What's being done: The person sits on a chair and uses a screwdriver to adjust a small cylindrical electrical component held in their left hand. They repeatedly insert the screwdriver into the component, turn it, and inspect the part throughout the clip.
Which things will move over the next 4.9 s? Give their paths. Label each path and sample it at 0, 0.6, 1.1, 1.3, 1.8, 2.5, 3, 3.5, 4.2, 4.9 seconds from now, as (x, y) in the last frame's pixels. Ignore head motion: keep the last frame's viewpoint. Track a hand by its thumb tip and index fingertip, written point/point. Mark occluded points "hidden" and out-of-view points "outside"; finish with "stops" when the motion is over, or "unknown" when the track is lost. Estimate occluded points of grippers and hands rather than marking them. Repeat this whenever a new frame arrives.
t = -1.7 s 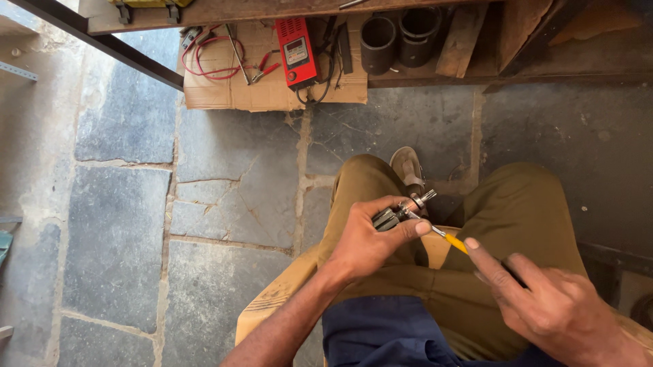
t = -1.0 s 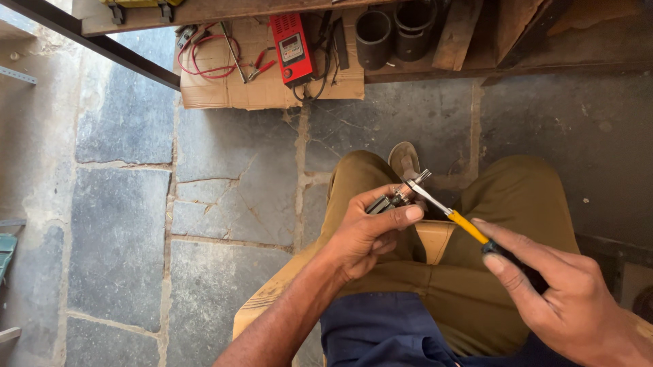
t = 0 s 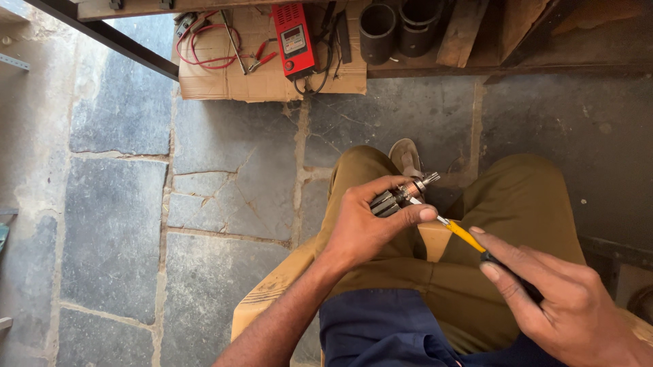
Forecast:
small motor armature with copper commutator: (398, 198) (402, 213) (398, 211) (399, 210) (401, 216) (403, 217) (403, 217) (401, 217) (402, 210) (409, 210)
yellow and black screwdriver: (473, 244) (468, 250) (463, 249) (463, 248) (468, 254) (476, 256) (470, 251) (469, 250) (512, 234) (493, 240)
left hand: (431, 215)/(416, 191) (429, 232)/(414, 214) (425, 231)/(408, 211) (426, 229)/(409, 212) (427, 237)/(415, 213) (428, 241)/(419, 215) (428, 240)/(418, 215) (428, 240)/(418, 215) (381, 174)/(430, 202) (402, 186)/(418, 204)
right hand: (492, 277)/(484, 239) (498, 287)/(479, 250) (519, 279)/(474, 251) (516, 275)/(473, 250) (483, 284)/(465, 237) (491, 285)/(477, 242) (532, 269)/(481, 242) (500, 275)/(471, 238) (514, 248)/(519, 214) (496, 270)/(498, 231)

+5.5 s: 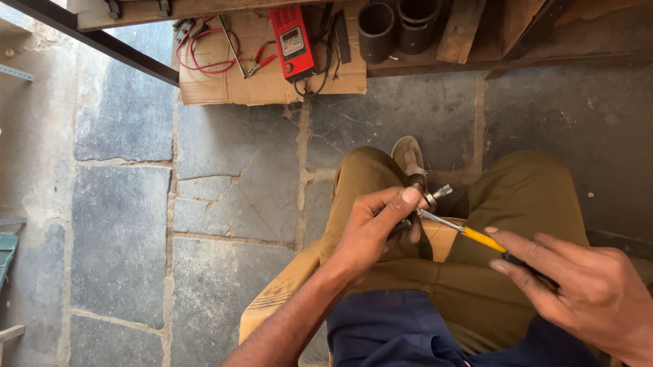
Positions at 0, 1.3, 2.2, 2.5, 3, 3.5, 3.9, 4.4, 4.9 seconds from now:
small motor armature with copper commutator: (413, 212) (408, 219) (403, 216) (403, 217) (396, 209) (399, 207) (401, 207) (409, 214) (408, 217)
yellow and black screwdriver: (490, 243) (489, 239) (477, 244) (475, 245) (495, 232) (487, 233) (485, 240) (486, 243) (483, 246)
left hand: (410, 191)/(427, 211) (405, 191)/(422, 216) (406, 189)/(412, 213) (408, 191)/(409, 215) (388, 179)/(412, 204) (392, 185)/(411, 202) (394, 182)/(411, 200) (408, 189)/(423, 210) (412, 192)/(421, 216)
right hand: (502, 273)/(496, 234) (501, 267)/(498, 226) (508, 271)/(486, 233) (534, 272)/(489, 237) (508, 260)/(510, 220) (498, 263)/(502, 224) (496, 266)/(496, 230) (498, 274)/(497, 239) (495, 275)/(483, 229)

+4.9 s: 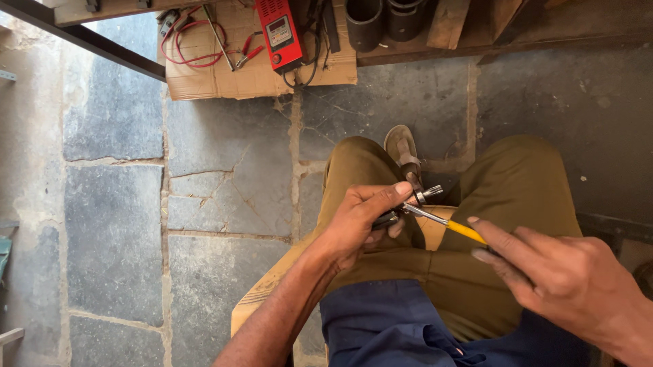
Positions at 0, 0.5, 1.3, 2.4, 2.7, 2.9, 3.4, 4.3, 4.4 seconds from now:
small motor armature with copper commutator: (399, 209) (399, 210) (390, 205) (395, 205) (388, 202) (388, 209) (386, 211) (400, 200) (399, 202)
yellow and black screwdriver: (474, 236) (466, 235) (466, 236) (469, 229) (485, 227) (487, 230) (486, 234) (524, 288) (483, 204)
left hand: (402, 184)/(412, 208) (403, 186)/(410, 211) (385, 174)/(399, 198) (398, 176)/(407, 195) (388, 169)/(407, 202) (386, 177)/(404, 210) (384, 178)/(404, 214) (386, 169)/(420, 192) (381, 169)/(416, 190)
right hand: (487, 264)/(475, 219) (526, 257)/(478, 222) (476, 264)/(471, 223) (489, 255)/(473, 217) (492, 256)/(494, 215) (492, 257)/(500, 220) (491, 261)/(502, 226) (498, 278)/(504, 248) (493, 234)/(503, 209)

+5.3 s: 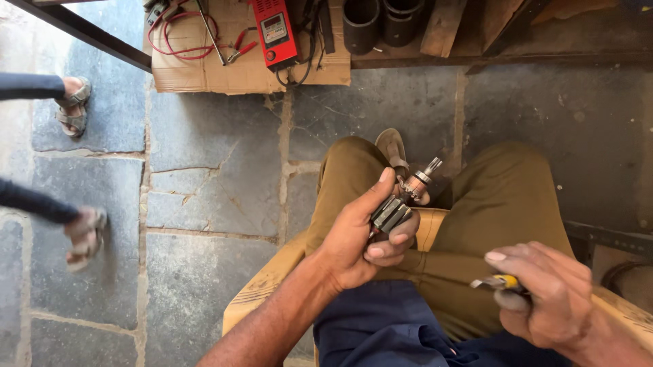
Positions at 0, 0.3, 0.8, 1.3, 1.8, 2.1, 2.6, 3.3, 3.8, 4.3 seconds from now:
small motor armature with copper commutator: (399, 204) (395, 204) (391, 207) (393, 202) (391, 199) (391, 202) (396, 201) (398, 204) (390, 190) (425, 169)
yellow and black screwdriver: (506, 282) (489, 242) (464, 238) (462, 239) (480, 226) (471, 236) (470, 238) (464, 245) (523, 230) (487, 193)
left hand: (384, 171)/(421, 199) (378, 168)/(421, 202) (376, 166)/(423, 203) (377, 167)/(415, 199) (377, 164)/(406, 190) (383, 174)/(408, 193) (400, 185)/(414, 199) (409, 188)/(411, 211) (371, 159)/(418, 176) (403, 157)/(437, 154)
right hand: (492, 285)/(505, 255) (482, 251)/(497, 224) (467, 260)/(473, 223) (465, 260)/(469, 230) (483, 250)/(489, 213) (484, 255)/(481, 225) (490, 261)/(484, 230) (513, 263)/(483, 238) (482, 248)/(503, 247) (438, 228)/(445, 175)

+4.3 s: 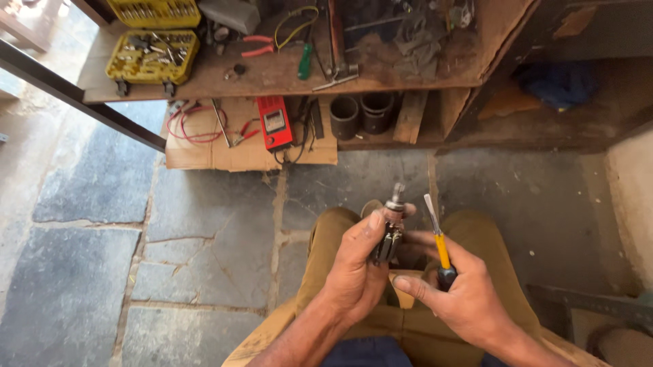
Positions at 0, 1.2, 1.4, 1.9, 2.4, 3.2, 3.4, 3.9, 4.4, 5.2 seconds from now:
small motor armature with copper commutator: (391, 230) (353, 241) (356, 243) (353, 228) (361, 228) (370, 231) (369, 230) (376, 235) (383, 245) (379, 241)
yellow and black screwdriver: (443, 251) (415, 319) (409, 327) (475, 232) (461, 219) (479, 21) outside hidden hidden hidden
left hand: (373, 220)/(400, 219) (333, 205)/(359, 232) (337, 208)/(363, 236) (339, 205)/(360, 217) (351, 212)/(368, 220) (373, 218)/(379, 229) (346, 211)/(380, 221) (349, 219)/(388, 224) (364, 227)/(394, 230) (367, 224)/(391, 226)
right hand: (408, 283)/(413, 236) (407, 327)/(387, 303) (409, 334)/(386, 303) (449, 228)/(440, 206) (456, 221)/(447, 200) (487, 39)/outside (442, 119)/(470, 82) (412, 260)/(408, 233) (422, 251)/(418, 233) (421, 273)/(407, 247)

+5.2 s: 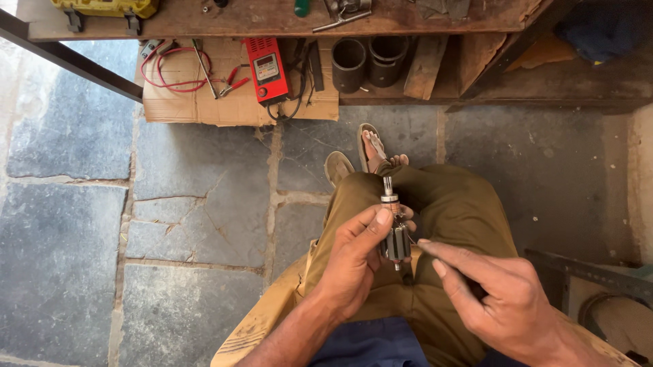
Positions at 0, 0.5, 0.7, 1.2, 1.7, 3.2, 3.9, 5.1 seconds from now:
small motor armature with copper commutator: (395, 231) (393, 228) (392, 229) (408, 241) (417, 249) (421, 257) (417, 258) (406, 232)
left hand: (382, 212)/(408, 214) (391, 214)/(402, 210) (389, 217)/(399, 210) (423, 240)/(417, 226) (425, 245)/(427, 231) (427, 260)/(430, 243) (414, 255)/(428, 240) (393, 217)/(414, 208)
right hand: (442, 270)/(429, 241) (428, 276)/(420, 249) (425, 278)/(419, 256) (428, 280)/(426, 259) (435, 267)/(439, 253) (441, 253)/(439, 239) (437, 259)/(436, 242) (435, 270)/(429, 255)

